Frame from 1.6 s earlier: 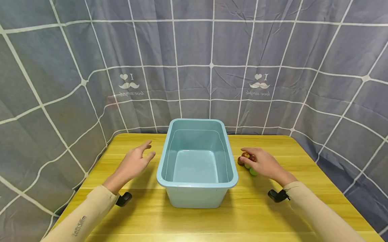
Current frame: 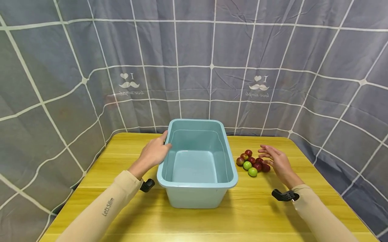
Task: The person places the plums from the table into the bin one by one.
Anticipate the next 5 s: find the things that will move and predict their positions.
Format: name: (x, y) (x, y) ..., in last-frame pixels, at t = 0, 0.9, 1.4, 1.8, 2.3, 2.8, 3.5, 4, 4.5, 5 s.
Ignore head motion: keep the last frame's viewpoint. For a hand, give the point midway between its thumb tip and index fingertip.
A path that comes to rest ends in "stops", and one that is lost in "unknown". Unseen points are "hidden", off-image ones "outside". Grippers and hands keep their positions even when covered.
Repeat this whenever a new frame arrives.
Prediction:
dark red plum: (266, 168) (266, 168) (266, 168) (266, 168) (266, 168) (265, 168) (266, 167) (267, 166) (263, 156) (255, 148)
right hand: (261, 146) (267, 155) (267, 160) (264, 163) (263, 165) (263, 167) (264, 166) (266, 165) (262, 156) (254, 148)

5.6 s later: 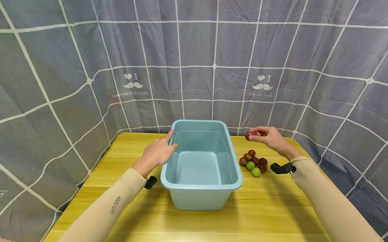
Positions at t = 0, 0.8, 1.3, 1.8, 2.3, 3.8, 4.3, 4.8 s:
dark red plum: (249, 136) (231, 126) (220, 123) (211, 123) (207, 125) (196, 159) stops
right hand: (248, 136) (230, 127) (218, 124) (209, 124) (205, 127) (202, 130) (216, 133) (232, 139)

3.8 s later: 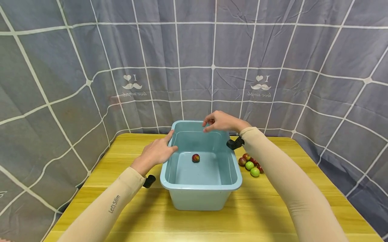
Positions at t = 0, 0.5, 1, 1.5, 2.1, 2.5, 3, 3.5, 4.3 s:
right hand: (201, 130) (214, 133) (231, 138) (242, 143) (252, 148) (257, 151) (261, 154) (262, 156) (261, 157)

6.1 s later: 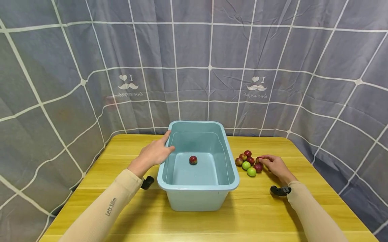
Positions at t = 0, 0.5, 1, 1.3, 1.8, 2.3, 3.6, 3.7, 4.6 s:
red-yellow plum: (259, 160) (259, 157) (254, 149) (252, 146) (246, 140) (236, 135) (203, 133) (202, 133) (202, 139)
right hand: (258, 159) (258, 155) (253, 147) (251, 145) (245, 139) (234, 134) (200, 133) (199, 133) (198, 141)

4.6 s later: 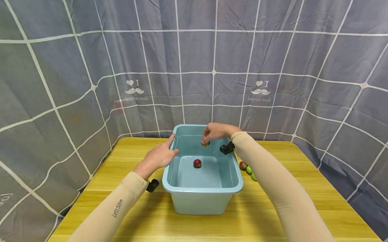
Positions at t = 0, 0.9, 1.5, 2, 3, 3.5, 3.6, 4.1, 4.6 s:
red-yellow plum: (206, 142) (212, 159) stops
right hand: (202, 143) (204, 139) (215, 141) (226, 143) (246, 154) (254, 159) (255, 159) (260, 164) (262, 166)

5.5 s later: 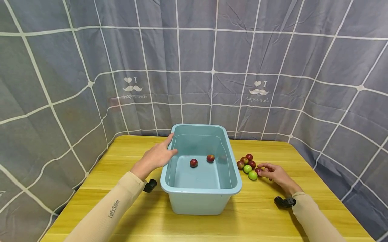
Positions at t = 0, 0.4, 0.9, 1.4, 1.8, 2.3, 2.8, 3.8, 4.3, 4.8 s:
dark red plum: (259, 172) (259, 172) (259, 172) (261, 171) (260, 166) (257, 158) (251, 151) (230, 139) (214, 138) (205, 140)
right hand: (257, 170) (256, 170) (257, 169) (259, 168) (258, 164) (255, 155) (249, 149) (228, 138) (211, 138) (202, 141)

